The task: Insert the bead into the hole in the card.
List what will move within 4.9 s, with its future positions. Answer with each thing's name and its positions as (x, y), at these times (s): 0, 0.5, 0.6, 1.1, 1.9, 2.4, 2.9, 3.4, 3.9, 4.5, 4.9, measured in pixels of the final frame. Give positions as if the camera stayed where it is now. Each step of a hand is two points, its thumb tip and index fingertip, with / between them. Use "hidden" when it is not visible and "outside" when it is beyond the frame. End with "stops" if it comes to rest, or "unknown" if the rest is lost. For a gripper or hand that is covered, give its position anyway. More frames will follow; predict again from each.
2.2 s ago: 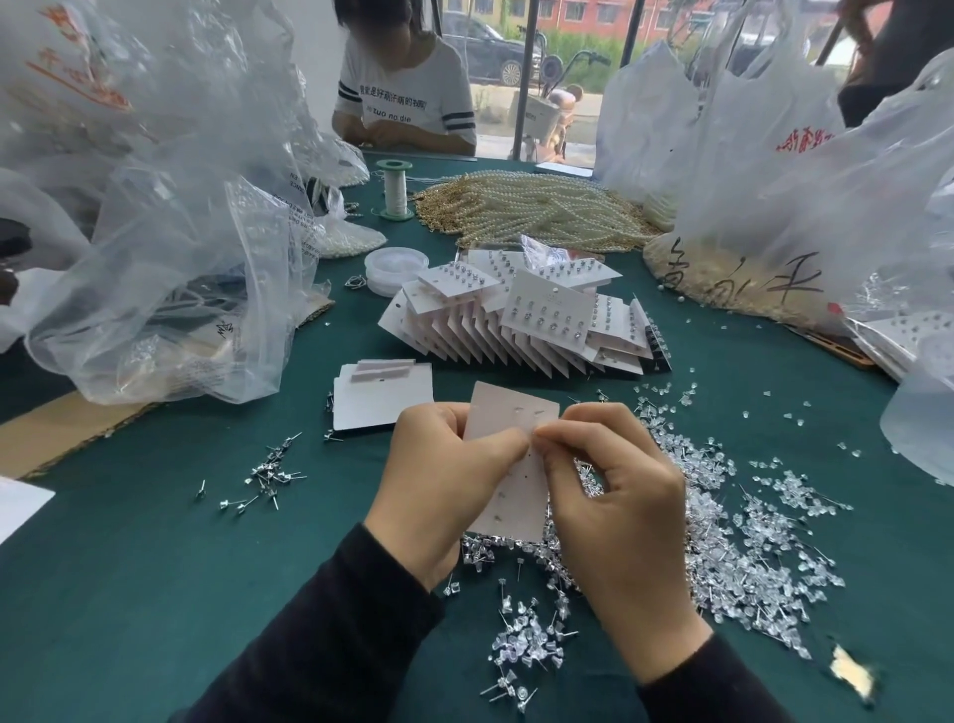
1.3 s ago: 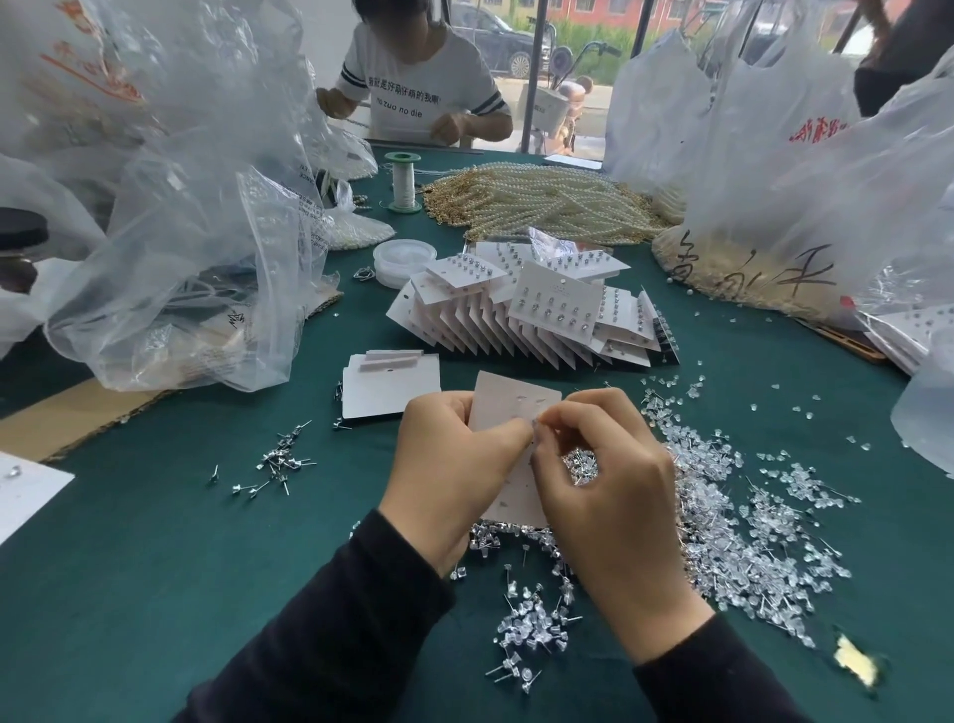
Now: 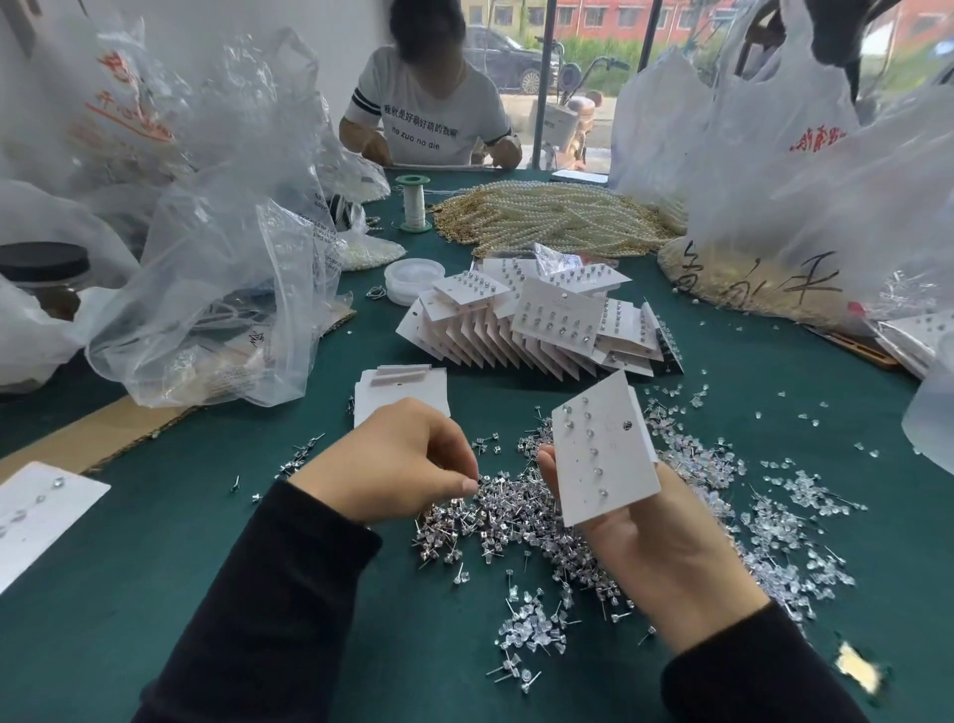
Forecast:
white earring display card: (605, 449) (603, 452) (602, 452) (617, 447) (487, 388) (486, 382) (536, 406) (541, 406) (535, 407) (552, 394) (556, 402)
left hand: (483, 481)/(486, 482) (552, 421)/(558, 415) (547, 423)/(553, 416) (612, 531)/(583, 433) (471, 402)/(474, 410) (485, 413)/(488, 405) (521, 425)/(531, 435) (532, 427)/(542, 437) (532, 429)/(539, 439) (544, 414)/(561, 439) (539, 417)/(550, 434)
right hand: (594, 451)/(561, 419) (607, 457)/(549, 411) (605, 458)/(547, 412) (604, 418)/(569, 418) (511, 559)/(495, 572) (503, 574)/(493, 588) (545, 456)/(547, 452) (544, 441)/(546, 437) (541, 442)/(539, 439) (558, 432)/(559, 421) (552, 435)/(552, 432)

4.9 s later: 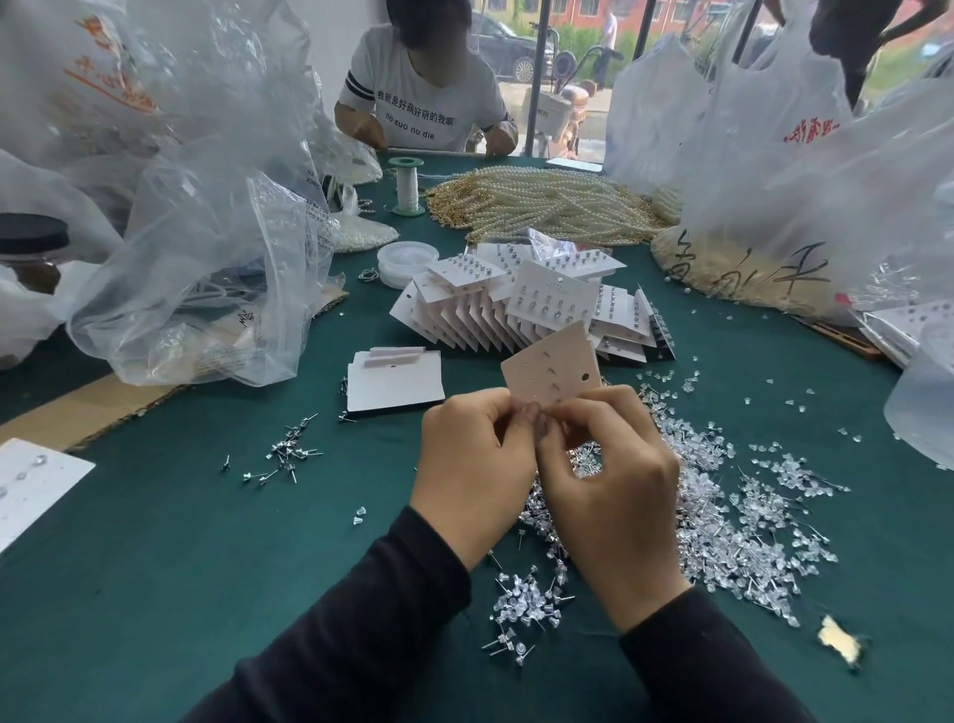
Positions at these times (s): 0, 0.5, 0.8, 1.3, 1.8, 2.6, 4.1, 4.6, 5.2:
white earring display card: (553, 382) (541, 378) (603, 365) (614, 423) (640, 442) (688, 401) (771, 365) stops
left hand: (536, 396)/(547, 414) (557, 405)/(531, 433) (498, 546)/(507, 535) (581, 700)/(550, 561) (502, 652)/(511, 653) (604, 567)/(561, 519) (541, 496)/(555, 488) (569, 455)/(567, 400) (533, 423)/(538, 412)
right hand: (548, 415)/(549, 412) (544, 408)/(544, 402) (596, 389)/(591, 385) (630, 420)/(592, 402) (683, 451)/(619, 410) (709, 390)/(691, 376) (799, 363)/(773, 337) stops

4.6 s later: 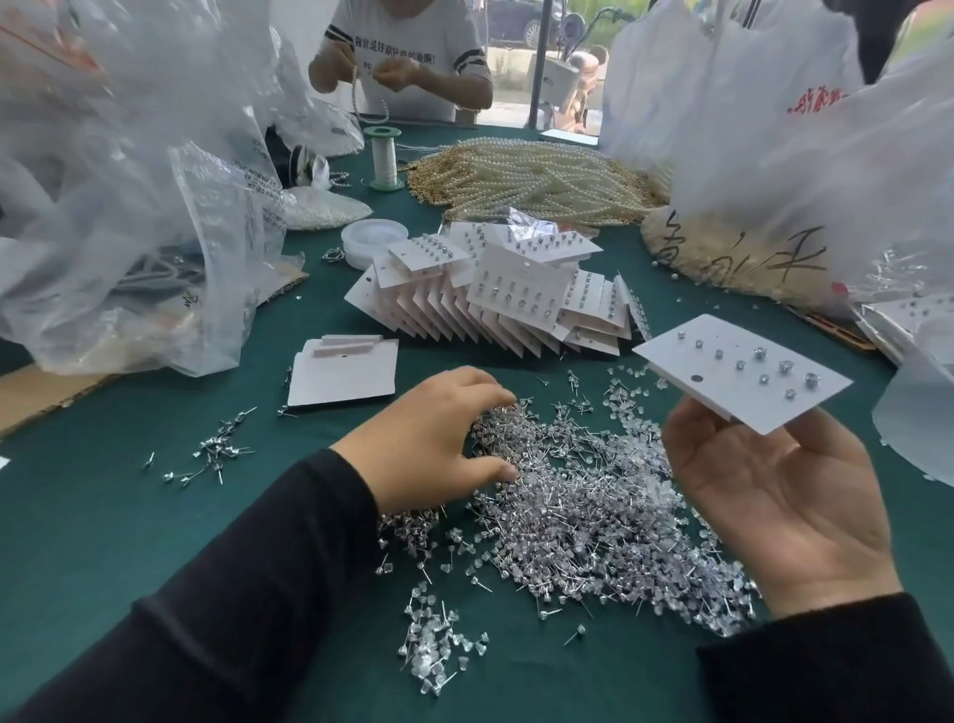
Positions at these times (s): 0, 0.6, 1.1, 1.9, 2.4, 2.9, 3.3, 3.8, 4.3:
white earring display card: (742, 371) (736, 376) (737, 380) (706, 385) (576, 439) (571, 440) (573, 436) (562, 445) (521, 396)
small rhinestone stud: hidden hidden hidden (525, 383) (561, 380) hidden hidden hidden hidden
left hand: (518, 461)/(523, 399) (482, 424)/(486, 414) (518, 429)/(544, 415) (525, 391)/(534, 381) (562, 386)/(574, 369) (606, 432)/(591, 384) (561, 456)/(579, 391) (568, 458)/(579, 436) (546, 424)/(525, 443)
right hand: (771, 368)/(747, 343) (772, 368)/(745, 345) (771, 369)/(753, 353) (747, 362)/(706, 344) (593, 427)/(546, 391) (587, 424)/(554, 397) (577, 430)/(546, 412) (555, 448)/(530, 447) (648, 468)/(634, 475)

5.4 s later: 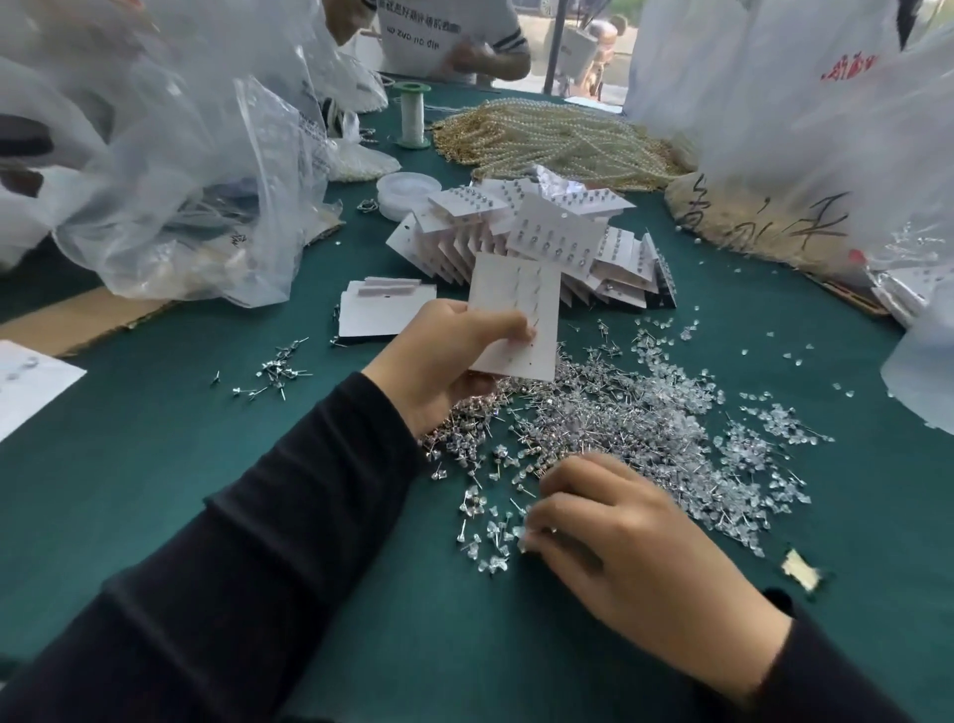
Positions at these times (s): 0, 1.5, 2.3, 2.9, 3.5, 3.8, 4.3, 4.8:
white earring display card: (513, 318) (543, 363) (548, 371) (544, 375) (548, 372) (549, 373) (556, 369) (652, 341)
left hand: (532, 336)/(525, 326) (560, 389)/(554, 397) (560, 397)/(548, 401) (562, 396)/(549, 413) (555, 396)/(552, 414) (554, 396)/(551, 412) (590, 397)/(561, 413) (493, 430)/(505, 387)
right hand: (518, 532)/(533, 541) (559, 383)/(559, 370) (560, 393)/(561, 384) (565, 395)/(558, 388) (571, 390)/(567, 382) (567, 397)/(561, 391) (568, 394)/(565, 393) (659, 340)/(660, 345)

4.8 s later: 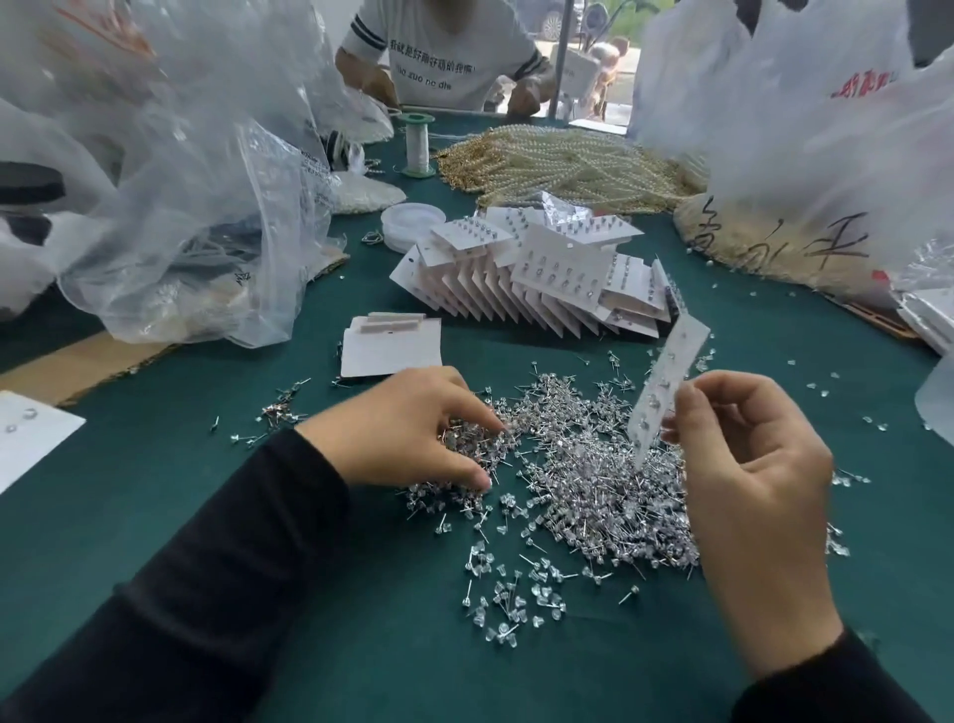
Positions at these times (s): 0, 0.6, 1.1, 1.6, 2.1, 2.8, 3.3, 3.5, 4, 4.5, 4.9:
white earring display card: (666, 388) (662, 404) (661, 402) (660, 405) (659, 405) (656, 408) (603, 424) (581, 448) (576, 453) (592, 430) (593, 416)
left hand: (500, 477)/(512, 428) (472, 409)/(513, 353) (604, 549)/(571, 423) (560, 529)/(596, 455) (442, 411)/(453, 404) (519, 401)/(525, 404) (590, 391)/(597, 381) (578, 381)/(582, 378) (578, 405)/(575, 405) (598, 449)/(592, 420) (580, 415)/(592, 408)
right hand: (674, 385)/(676, 393) (666, 395)/(668, 400) (664, 395)/(669, 402) (666, 397)/(669, 403) (665, 400)/(662, 407) (660, 398)/(664, 406) (618, 422)/(582, 395) (595, 441)/(561, 409) (588, 444)/(555, 432) (585, 444)/(589, 443) (592, 433)/(596, 447)

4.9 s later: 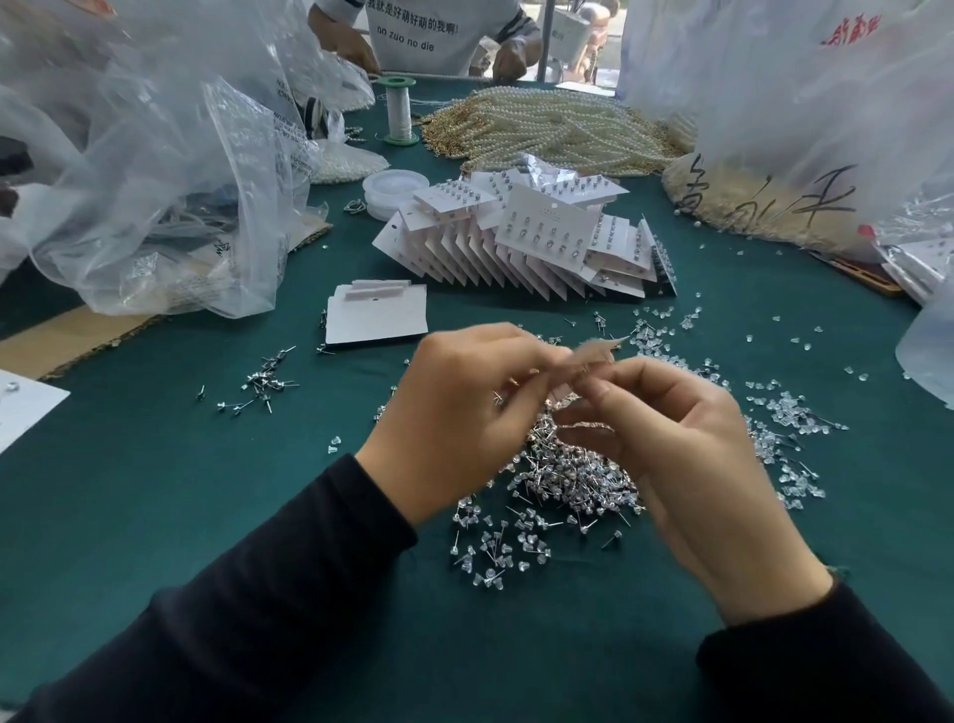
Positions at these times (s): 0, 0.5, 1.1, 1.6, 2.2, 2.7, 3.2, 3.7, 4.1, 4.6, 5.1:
white earring display card: (574, 367) (495, 391) (506, 416) (513, 430) (515, 439) (506, 437) (501, 440) (599, 377) (591, 390) (582, 397) (526, 421)
small rhinestone stud: hidden hidden hidden hidden hidden hidden hidden hidden (454, 412) (493, 343) (533, 354)
left hand: (561, 366)/(573, 360) (479, 358)/(482, 373) (504, 376)/(501, 400) (515, 387)/(520, 409) (517, 376)/(519, 405) (514, 374)/(502, 411) (522, 367)/(498, 414) (424, 407)/(429, 391) (465, 407)/(452, 403) (484, 353)/(490, 343) (532, 356)/(536, 353)
right hand: (573, 383)/(576, 395) (535, 584)/(523, 583) (564, 405)/(572, 400) (523, 384)/(521, 379) (521, 393)/(520, 383) (527, 393)/(522, 392) (524, 395)/(517, 393) (625, 344)/(616, 345) (609, 353)/(598, 353) (593, 368)/(565, 354) (552, 390)/(516, 364)

